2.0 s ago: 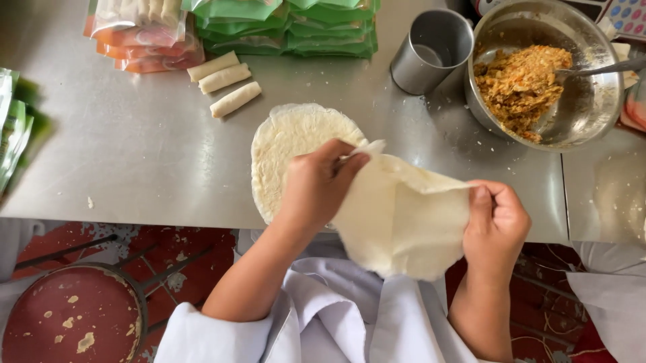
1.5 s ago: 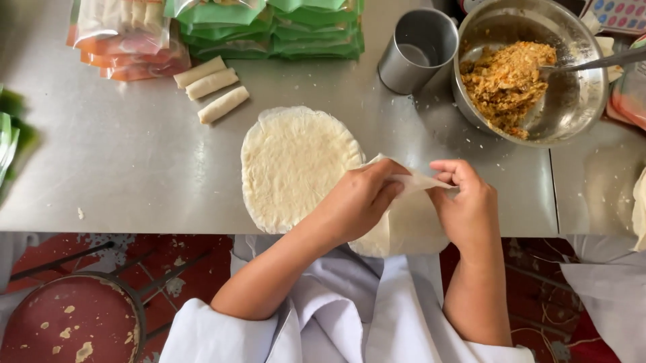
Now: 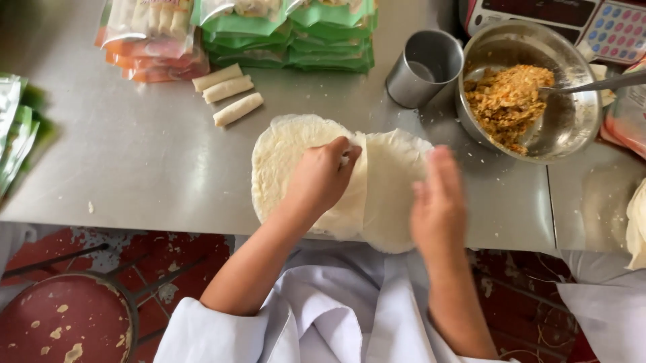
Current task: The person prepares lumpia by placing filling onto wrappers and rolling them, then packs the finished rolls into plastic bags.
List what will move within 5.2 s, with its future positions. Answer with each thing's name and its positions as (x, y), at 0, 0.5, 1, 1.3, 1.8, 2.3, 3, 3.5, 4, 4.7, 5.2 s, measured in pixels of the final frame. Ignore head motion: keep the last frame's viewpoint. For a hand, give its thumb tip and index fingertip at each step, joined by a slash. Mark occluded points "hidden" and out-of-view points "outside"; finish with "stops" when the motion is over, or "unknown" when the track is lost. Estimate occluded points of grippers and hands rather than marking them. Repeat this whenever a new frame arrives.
thin lumpia wrapper: (348, 197) (222, 201) (492, 213) (527, 212) stops
thin lumpia wrapper: (392, 190) (386, 183) (392, 183) (387, 175) (388, 190) (375, 192) (371, 203) (394, 198) (400, 218) (420, 221) (464, 215)
left hand: (352, 156)/(346, 161) (197, 169)/(208, 176) (423, 246)/(430, 214) (401, 220)/(401, 219) (414, 254)/(399, 228) (372, 209)/(387, 191) (386, 212)/(392, 206) (379, 155)/(385, 150) (391, 181)/(382, 163) (417, 191)/(415, 193) (341, 160)/(349, 158)
right hand: (421, 181)/(430, 154) (386, 183)/(393, 158) (537, 204)/(536, 182) (540, 220)/(529, 215) (425, 221)/(417, 223) (431, 212)/(436, 200) (408, 220)/(415, 205) (458, 193)/(448, 188) (441, 207)/(436, 205) (445, 203)/(430, 210) (495, 219)/(487, 204)

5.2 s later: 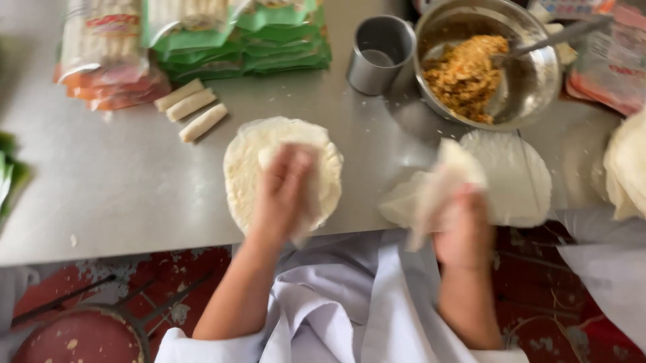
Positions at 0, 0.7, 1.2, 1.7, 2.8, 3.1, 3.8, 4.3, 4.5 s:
stack of round lumpia wrappers: (283, 176) (281, 175) (331, 169) (326, 186) (330, 184) (354, 194) (345, 177) (340, 179) (339, 176)
thin lumpia wrapper: (436, 194) (497, 182) stops
left hand: (304, 158)/(314, 156) (324, 190)/(319, 195) (357, 232)/(340, 208) (361, 207)/(354, 211) (345, 194)/(360, 178) (339, 189)/(332, 185) (169, 234)/(161, 210) (365, 217)/(366, 213) (369, 225)/(366, 222)
right hand: (467, 193)/(458, 179) (509, 171)/(525, 151) (386, 196)/(380, 197) (369, 200)/(383, 176) (369, 198)/(368, 181) (374, 180)/(371, 189) (347, 175)/(339, 150) (395, 226)/(383, 210) (388, 223)/(381, 219)

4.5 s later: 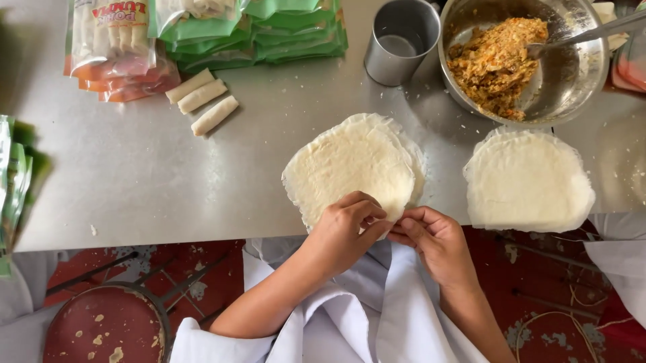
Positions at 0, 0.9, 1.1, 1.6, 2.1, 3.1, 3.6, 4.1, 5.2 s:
thin lumpia wrapper: hidden hidden (372, 194) (384, 208) (407, 208) (525, 180) stops
thin lumpia wrapper: hidden hidden hidden hidden hidden hidden (363, 172) (363, 175) (370, 184)
left hand: (384, 226)/(381, 222) (369, 204)/(377, 193) (361, 206)/(363, 178) (347, 185)/(350, 179) (308, 163)/(305, 174) (393, 205)/(388, 202) (394, 196)/(393, 194) (397, 210)/(398, 208) (385, 188)/(388, 199)
right hand: (404, 223)/(396, 218) (382, 198)/(401, 167) (383, 196)/(376, 192) (413, 189)/(407, 171) (446, 176)/(439, 188) (437, 208)/(423, 188) (411, 211)/(404, 203) (405, 214)/(407, 207) (400, 218)/(402, 210)

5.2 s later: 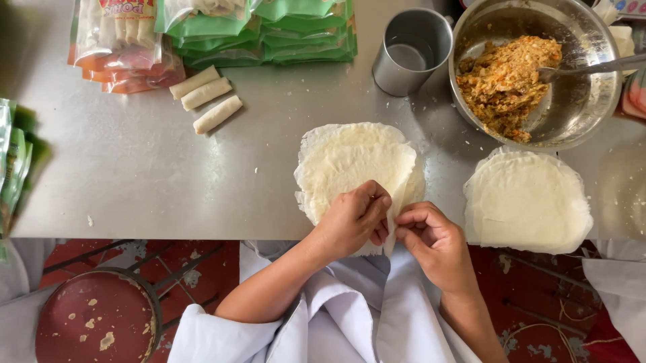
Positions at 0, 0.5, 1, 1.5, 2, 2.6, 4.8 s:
thin lumpia wrapper: (371, 194) (371, 191) (334, 161) (340, 164) (355, 172) (355, 170) (377, 214)
left hand: (386, 199)/(388, 210) (405, 229)/(406, 224) (358, 227)/(351, 216) (370, 195)/(370, 194) (375, 207)/(375, 205) (375, 194)/(376, 200) (381, 199)/(375, 199)
right hand: (399, 230)/(401, 222) (421, 208)/(405, 197) (413, 221)/(408, 183) (399, 208)/(389, 191) (397, 214)/(395, 200) (379, 209)/(391, 191) (407, 198)/(426, 180)

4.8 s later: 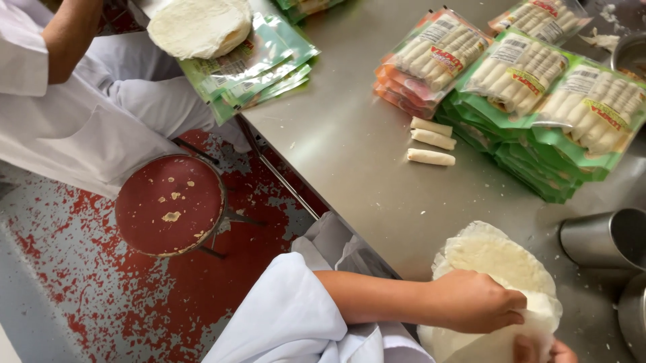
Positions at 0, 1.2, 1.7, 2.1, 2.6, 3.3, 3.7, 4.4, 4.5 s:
thin lumpia wrapper: (490, 325) (498, 328) (525, 345) (495, 305) outside stops
thin lumpia wrapper: hidden hidden hidden hidden hidden (499, 292) (524, 296) (526, 302) (517, 290)
left hand: (519, 318)/(504, 312) (541, 325)/(532, 310) (457, 195)/(454, 201) (552, 354)/(548, 304) (488, 348)/(507, 340) (511, 321)/(510, 328) (525, 350)/(530, 343) (547, 362)/(578, 323) (526, 335)/(563, 287)
right hand: (522, 336)/(543, 337) (549, 332)/(534, 336) outside (500, 317)/(504, 306) outside (523, 358)/(512, 340) (488, 351)/(542, 328) (529, 348)/(541, 317) (526, 340)/(537, 308)

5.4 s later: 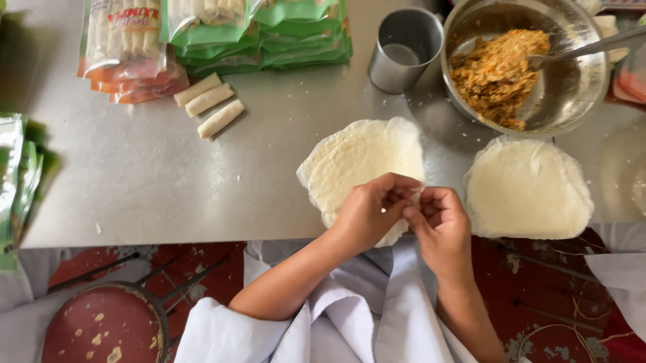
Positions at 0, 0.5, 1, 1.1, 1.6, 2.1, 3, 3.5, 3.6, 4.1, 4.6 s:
thin lumpia wrapper: (373, 179) (373, 181) (382, 195) (383, 196) (382, 210) (385, 212) (412, 209) (485, 199) (451, 196) (535, 194) (535, 194)
left hand: (404, 204)/(414, 184) (408, 212)/(402, 182) (376, 194)/(390, 182) (397, 211)/(403, 183) (360, 191)/(366, 188) (366, 178)/(367, 170) (389, 171)/(390, 180) (242, 123)/(253, 138) (319, 140)/(330, 141) (379, 239)/(405, 201) (378, 240)/(394, 211)
right hand: (402, 207)/(415, 199) (404, 206)/(407, 206) (419, 200)/(430, 184) (408, 195)/(412, 191) (428, 205)/(421, 186) (430, 200)/(425, 208) (465, 176)/(442, 196) (558, 185)/(551, 183) (488, 182)/(472, 183) (615, 194)/(632, 176) (413, 210)/(409, 209)

